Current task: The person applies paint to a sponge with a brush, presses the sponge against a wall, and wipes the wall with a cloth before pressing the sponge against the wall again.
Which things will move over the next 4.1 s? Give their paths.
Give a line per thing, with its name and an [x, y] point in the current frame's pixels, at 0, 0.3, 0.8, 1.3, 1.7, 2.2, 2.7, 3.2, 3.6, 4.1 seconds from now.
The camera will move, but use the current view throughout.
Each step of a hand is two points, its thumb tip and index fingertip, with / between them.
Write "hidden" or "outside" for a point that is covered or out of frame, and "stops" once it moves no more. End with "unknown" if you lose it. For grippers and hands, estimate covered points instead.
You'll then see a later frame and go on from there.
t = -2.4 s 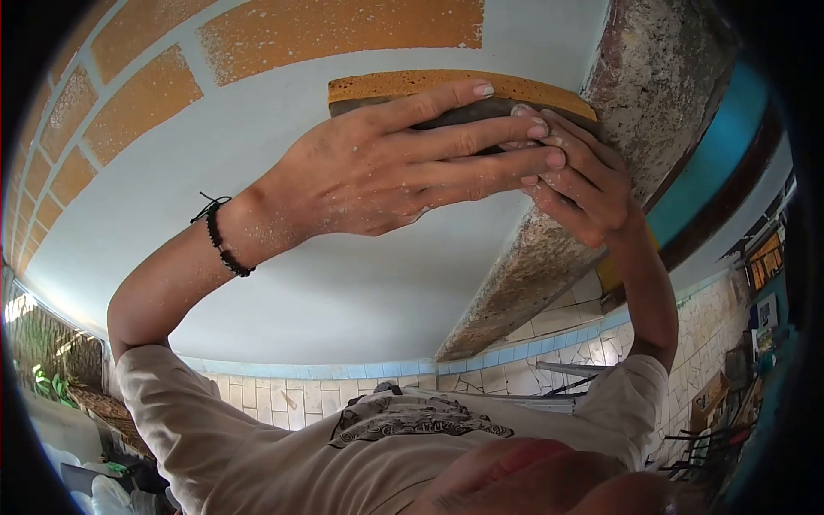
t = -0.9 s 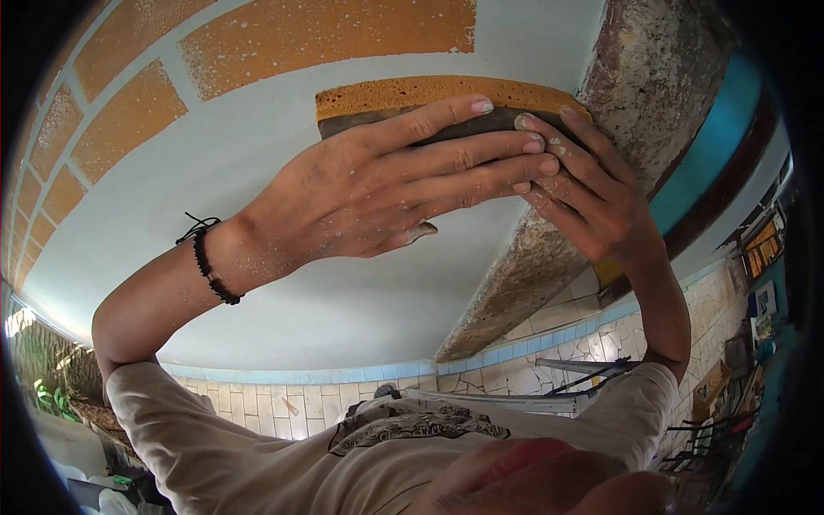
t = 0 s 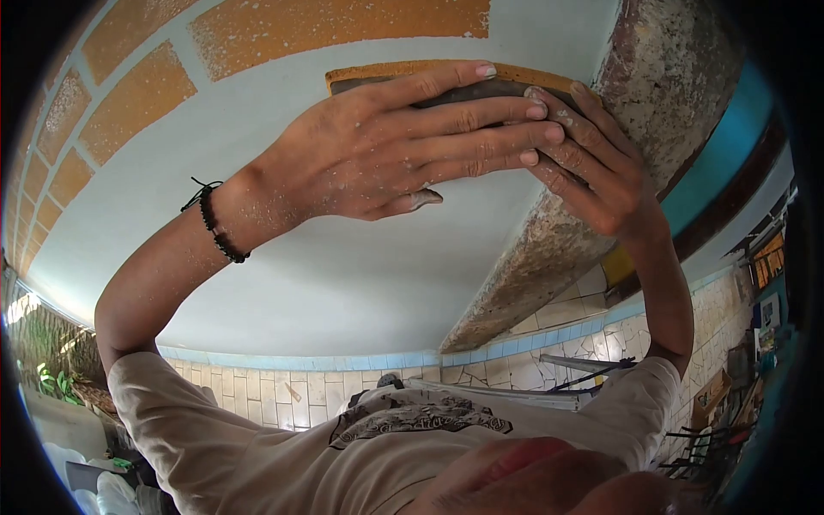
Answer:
orange sponge with dark backing: [461, 90] [464, 105] [458, 122] [464, 114] [448, 198] [312, 306] [252, 324] [205, 397] [190, 393] [277, 397]
left hand: [418, 202]/[537, 161] [432, 181]/[450, 172] [382, 156]/[407, 153] [385, 160]/[410, 153] [335, 252]/[368, 254] [263, 357]/[261, 363] [234, 356]/[229, 363] [184, 390]/[182, 411] [173, 388]/[171, 406] [209, 411]/[198, 431]
right hand: [536, 170]/[530, 155] [536, 177]/[525, 166] [552, 162]/[550, 144] [560, 160]/[553, 139] [569, 252]/[568, 260] [395, 345]/[393, 345] [322, 370]/[290, 349] [248, 453]/[227, 446] [233, 449]/[209, 443] [330, 411]/[341, 407]

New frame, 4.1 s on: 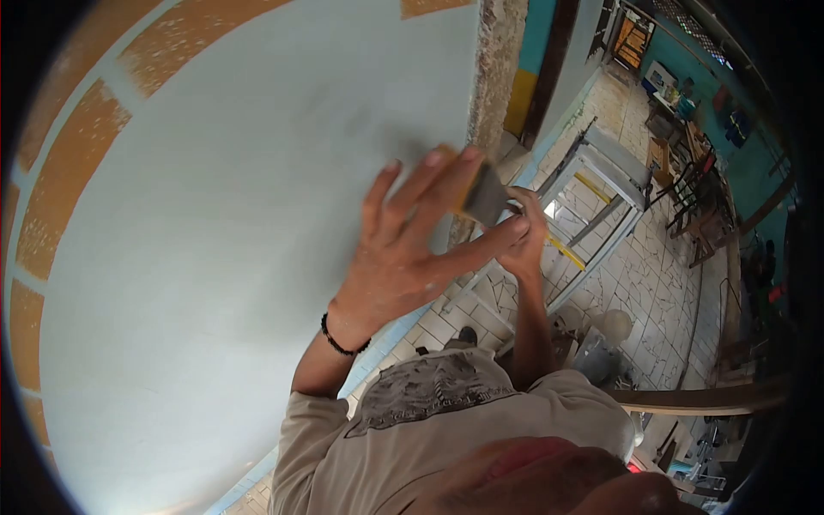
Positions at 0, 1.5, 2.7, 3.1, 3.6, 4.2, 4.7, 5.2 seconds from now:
orange sponge with dark backing: [479, 191] [376, 480] [490, 379] [553, 263] [514, 197] [378, 66] [371, 25] [360, 18]
left hand: [460, 242]/[493, 230] [373, 435]/[393, 421] [426, 318]/[428, 320] [451, 259]/[451, 266] [419, 244]/[406, 245] [359, 148]/[331, 97] [323, 110]/[300, 77] [318, 80]/[300, 67]
right hand: [489, 228]/[502, 192] [351, 502]/[359, 476] [440, 403]/[477, 385] [514, 305]/[539, 281] [525, 214]/[543, 176] [471, 78]/[453, 38] [426, 39]/[452, 6] [406, 39]/outside

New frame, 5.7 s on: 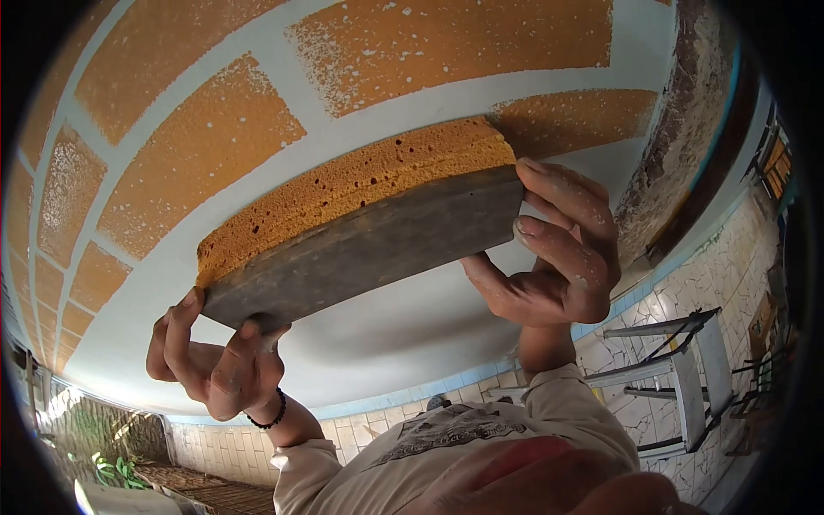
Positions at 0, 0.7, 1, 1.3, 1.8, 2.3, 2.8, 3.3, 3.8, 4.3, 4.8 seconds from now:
orange sponge with dark backing: [358, 216] [355, 212] [348, 214] [334, 223] [325, 225] [321, 225] [327, 223] [325, 224] [327, 215] [335, 213] [354, 214]
left hand: [278, 323]/[241, 322] [279, 313]/[248, 308] [290, 308]/[260, 294] [288, 302]/[265, 292] [301, 307]/[268, 296] [294, 308]/[263, 293] [297, 306]/[266, 294] [290, 297]/[296, 286] [335, 301]/[345, 289] [337, 287]/[370, 268] [350, 302]/[374, 273]
right hand: [460, 240]/[521, 222] [459, 226]/[502, 208] [463, 228]/[482, 207] [441, 252]/[479, 213] [439, 237]/[485, 209] [429, 239]/[480, 212] [426, 239]/[478, 210] [429, 239]/[471, 197] [431, 234]/[469, 192] [439, 243]/[442, 207] [388, 335]/[426, 253]

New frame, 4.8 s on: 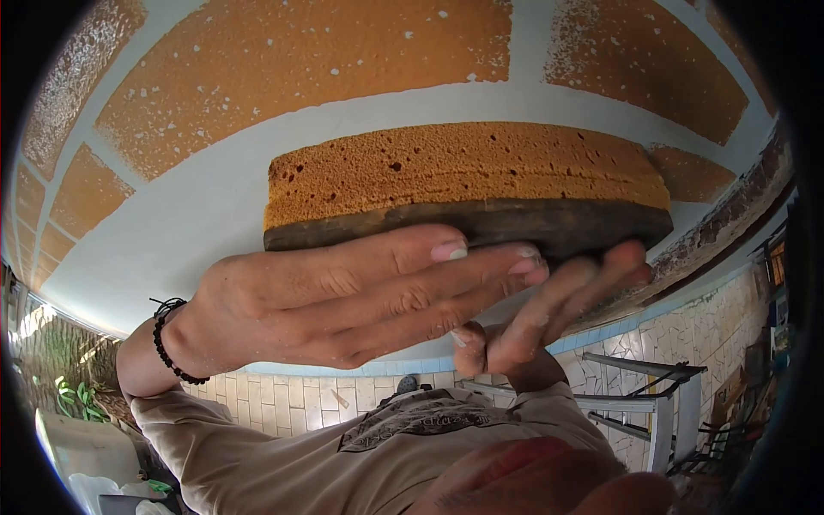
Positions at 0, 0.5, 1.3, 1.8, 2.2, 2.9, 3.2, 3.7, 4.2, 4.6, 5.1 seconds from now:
orange sponge with dark backing: [469, 193] [464, 186] [474, 181] [483, 188] [475, 192] [461, 165] [461, 160] [466, 199] [456, 195] [443, 200] [550, 420]
left hand: [442, 299]/[491, 275] [430, 277]/[479, 255] [426, 281]/[483, 260] [429, 291]/[474, 271] [418, 285]/[457, 267] [419, 239]/[479, 223] [420, 240]/[481, 229] [412, 300]/[451, 290] [378, 400]/[391, 425] [346, 395]/[342, 380] [354, 391]/[352, 377]
right hand: [469, 341]/[530, 260] [463, 320]/[519, 236] [455, 331]/[535, 222] [461, 323]/[539, 231] [467, 302]/[511, 230] [453, 274]/[540, 201] [455, 272]/[550, 189] [537, 264]/[568, 252] [550, 269]/[556, 255] [546, 276]/[557, 283] [563, 441]/[589, 464]

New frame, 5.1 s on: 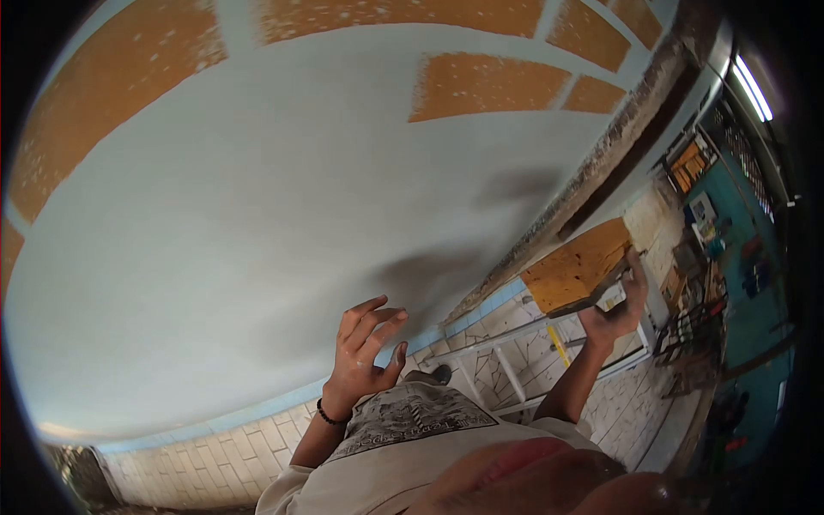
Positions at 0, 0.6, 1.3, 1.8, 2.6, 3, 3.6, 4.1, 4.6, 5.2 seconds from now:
orange sponge with dark backing: [579, 267] [575, 301] [575, 299] [611, 218] [632, 133] [620, 122] [616, 113] stops
left hand: [399, 341]/[405, 314] [428, 335]/[443, 309] [448, 332]/[464, 302] [547, 281]/[560, 259] [607, 167]/[630, 152] [601, 151]/[621, 135] [598, 143]/[616, 126] [584, 136]/[611, 122] [576, 131]/[607, 120] [589, 137]/[605, 133]
right hand: [594, 281]/[626, 271] [584, 321]/[604, 317] [587, 318]/[605, 311] [631, 231]/[645, 218] [633, 151]/[653, 149] [619, 144]/[636, 141] [618, 137]/[634, 135] [617, 134]/[635, 132] [620, 138]/[635, 132] [618, 133]/[638, 125]

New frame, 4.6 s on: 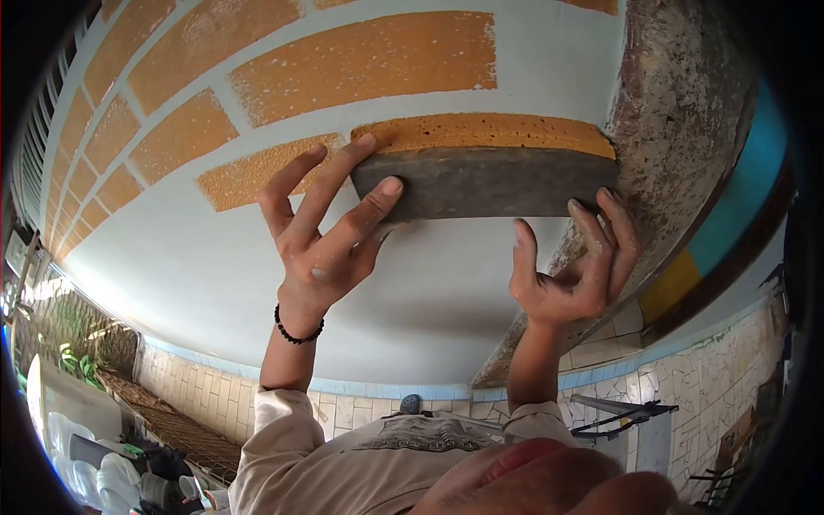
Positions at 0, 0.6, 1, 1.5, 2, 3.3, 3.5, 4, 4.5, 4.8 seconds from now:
orange sponge with dark backing: [487, 165] [469, 164] [453, 157] [455, 149] [459, 151] [468, 160] [478, 169] [419, 186] [388, 311] [357, 325]
left hand: [383, 209]/[398, 189] [403, 219]/[420, 212] [409, 222]/[414, 211] [437, 227]/[422, 229] [420, 202]/[423, 197] [401, 202]/[423, 197] [425, 207]/[422, 198] [399, 193]/[406, 185] [398, 285]/[396, 275] [361, 312]/[351, 288]
right hand: [516, 219]/[570, 207] [511, 208]/[567, 189] [496, 239]/[560, 190] [484, 211]/[548, 162] [489, 232]/[564, 176] [544, 220]/[569, 191] [578, 239]/[587, 216] [472, 355]/[480, 345] [451, 350]/[448, 312] [351, 338]/[379, 321]

